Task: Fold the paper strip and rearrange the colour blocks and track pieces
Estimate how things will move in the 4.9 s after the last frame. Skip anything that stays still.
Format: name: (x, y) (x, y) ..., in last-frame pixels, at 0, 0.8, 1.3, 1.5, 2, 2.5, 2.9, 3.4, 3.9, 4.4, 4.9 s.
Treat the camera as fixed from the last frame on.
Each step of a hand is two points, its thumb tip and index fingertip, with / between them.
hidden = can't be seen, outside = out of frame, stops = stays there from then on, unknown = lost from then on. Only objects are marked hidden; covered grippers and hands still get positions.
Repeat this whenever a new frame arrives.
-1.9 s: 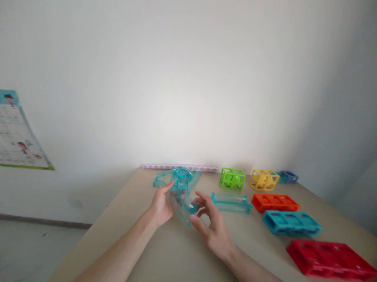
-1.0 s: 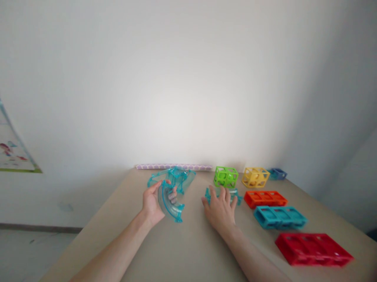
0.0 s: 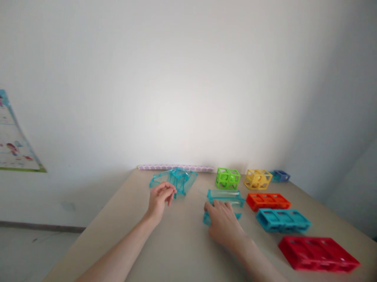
clear teal curved ramp track: (223, 219) (233, 221) stops
clear teal wide curved track: hidden hidden hidden hidden hidden hidden hidden hidden (184, 186) (191, 181) (191, 183)
clear teal short curved track: (158, 178) (158, 178) (158, 178) (158, 178) (158, 178) (158, 178) (163, 180) (161, 181) (156, 167) (149, 190) (149, 190)
left hand: (174, 189)/(175, 191) (173, 194)/(173, 190) (173, 193)/(172, 192) (173, 193)/(172, 192) (172, 192)/(172, 192) (167, 187)/(167, 185) (159, 184)/(160, 181) (158, 184)/(161, 183) (154, 174)/(154, 175) (172, 183)/(174, 187) (175, 189)/(178, 180)
right hand: (217, 222)/(207, 213) (189, 226)/(179, 209) (185, 190)/(182, 184) (187, 191)/(183, 187) (190, 189)/(185, 188) (178, 195)/(179, 187) (179, 196)/(178, 198) (180, 197)/(178, 198) (180, 195)/(178, 194) (181, 193)/(183, 185) (188, 188)/(186, 189)

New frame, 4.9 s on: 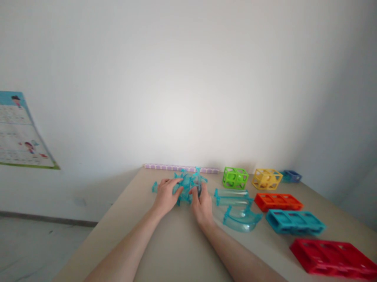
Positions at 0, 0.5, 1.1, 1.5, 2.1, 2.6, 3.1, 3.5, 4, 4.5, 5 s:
clear teal wide curved track: (198, 182) (191, 183) (189, 189) (190, 188) (194, 191) (196, 185) (193, 203) (191, 207) stops
clear teal wide curved track: (184, 184) (182, 183) (179, 179) (178, 172) (185, 195) (183, 206) (184, 203) stops
left hand: (182, 188)/(185, 179) (178, 181)/(178, 183) (173, 179)/(172, 175) (172, 176)/(172, 175) (185, 192)/(192, 188) (187, 185)/(191, 196) (188, 190)/(187, 181) (190, 192)/(187, 181) (187, 190)/(185, 183) stops
right hand: (195, 187)/(193, 187) (192, 187)/(189, 190) (188, 192)/(186, 195) (190, 191)/(186, 188) (193, 193)/(191, 190) (200, 185)/(198, 178) (194, 186)/(192, 201) (191, 188)/(190, 202) (189, 189)/(187, 203) stops

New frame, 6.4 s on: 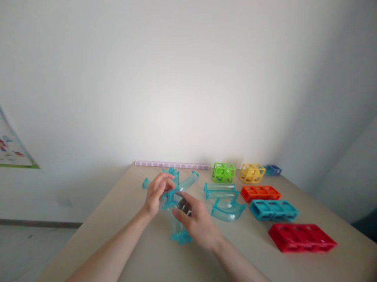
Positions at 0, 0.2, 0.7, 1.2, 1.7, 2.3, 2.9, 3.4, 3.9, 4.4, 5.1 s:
clear teal wide curved track: (178, 221) (209, 242) (238, 239) (248, 242) stops
clear teal wide curved track: (176, 218) (208, 239) (238, 236) (248, 236) stops
clear teal short curved track: (147, 184) (147, 184) (147, 184) (147, 184) (147, 184) (156, 177) (154, 177) (153, 174) (146, 171) (154, 180) (157, 177)
left hand: (165, 182)/(173, 179) (169, 184)/(176, 182) (167, 181)/(172, 181) (165, 183)/(167, 180) (163, 184)/(167, 179) (160, 177)/(163, 176) (157, 182)/(158, 184) (151, 174)/(148, 173) (146, 170)/(147, 169) (159, 181)/(164, 183) (153, 181)/(155, 178)
right hand: (175, 209)/(172, 197) (225, 251)/(197, 227) (261, 251)/(227, 220) (178, 208)/(176, 190) (182, 186)/(178, 194) (177, 186)/(175, 191) (171, 190)/(176, 177) (170, 194)/(168, 181) (173, 199)/(169, 182) (175, 184)/(180, 170) (172, 192)/(176, 191)

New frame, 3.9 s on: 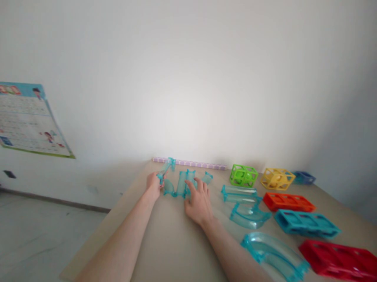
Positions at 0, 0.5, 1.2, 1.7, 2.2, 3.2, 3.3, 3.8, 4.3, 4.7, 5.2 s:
clear teal short curved track: (167, 169) (177, 179) (176, 175) (174, 178) (163, 183) (162, 186) (162, 186) (165, 183) (171, 177) (166, 172) (174, 174)
clear teal short curved track: (190, 181) (197, 181) (194, 185) (201, 183) (194, 188) (199, 184) (199, 185) (182, 191) (179, 196) (178, 196) (181, 195)
left hand: (163, 167)/(164, 166) (178, 180)/(182, 182) (170, 179)/(172, 175) (179, 179)/(182, 175) (179, 183)/(186, 181) (155, 172)/(156, 167) (156, 175)/(156, 172) (164, 180)/(164, 170) (178, 172)/(175, 178) (169, 165)/(168, 172) (181, 170)/(177, 173)
right hand: (190, 198)/(186, 181) (194, 184)/(199, 170) (189, 191)/(193, 190) (196, 188)/(197, 192) (193, 197)/(191, 190) (194, 187)/(196, 192) (193, 186)/(195, 190) (182, 200)/(180, 195) (183, 205)/(176, 193) (182, 204)/(176, 193) (182, 203)/(180, 199)

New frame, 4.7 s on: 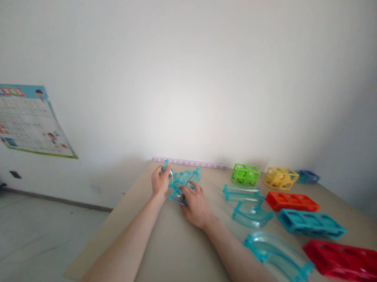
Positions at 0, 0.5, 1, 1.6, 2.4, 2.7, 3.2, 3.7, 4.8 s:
clear teal short curved track: (168, 172) (175, 174) (169, 174) (178, 185) (184, 182) (184, 187) (175, 176) (180, 180) (189, 180)
clear teal short curved track: (180, 196) (183, 195) (187, 190) (203, 186) (200, 186) (201, 184) (201, 178) (195, 180) (195, 184)
left hand: (171, 164)/(170, 172) (182, 169)/(179, 173) (167, 164)/(172, 165) (184, 176)/(185, 174) (187, 176)/(189, 170) (187, 178)/(194, 175) (175, 168)/(180, 165) (182, 169)/(183, 167) (191, 177)/(190, 169)
right hand: (184, 203)/(178, 193) (184, 202)/(181, 199) (183, 194)/(183, 191) (205, 180)/(192, 187) (200, 181)/(197, 173) (208, 176)/(203, 170) (202, 178)/(194, 180) (197, 182)/(193, 198) (193, 182)/(192, 199)

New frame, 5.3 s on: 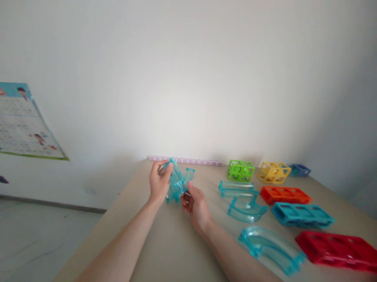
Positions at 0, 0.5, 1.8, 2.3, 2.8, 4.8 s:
clear teal short curved track: (176, 172) (174, 172) (204, 181) stops
clear teal short curved track: (181, 182) (179, 179) (206, 184) stops
clear teal sloped track: (188, 176) (188, 176) (188, 176) (188, 176) (183, 191) (179, 180)
left hand: (173, 164)/(169, 163) (168, 163)/(166, 163) (176, 190)/(184, 189) (176, 186)/(183, 184) (166, 184)/(175, 179) (159, 174)/(156, 173)
right hand: (191, 181)/(185, 194) (183, 186)/(187, 197) (201, 192)/(203, 192) (184, 196)/(183, 183) (183, 201)/(175, 189) (186, 186)/(180, 184)

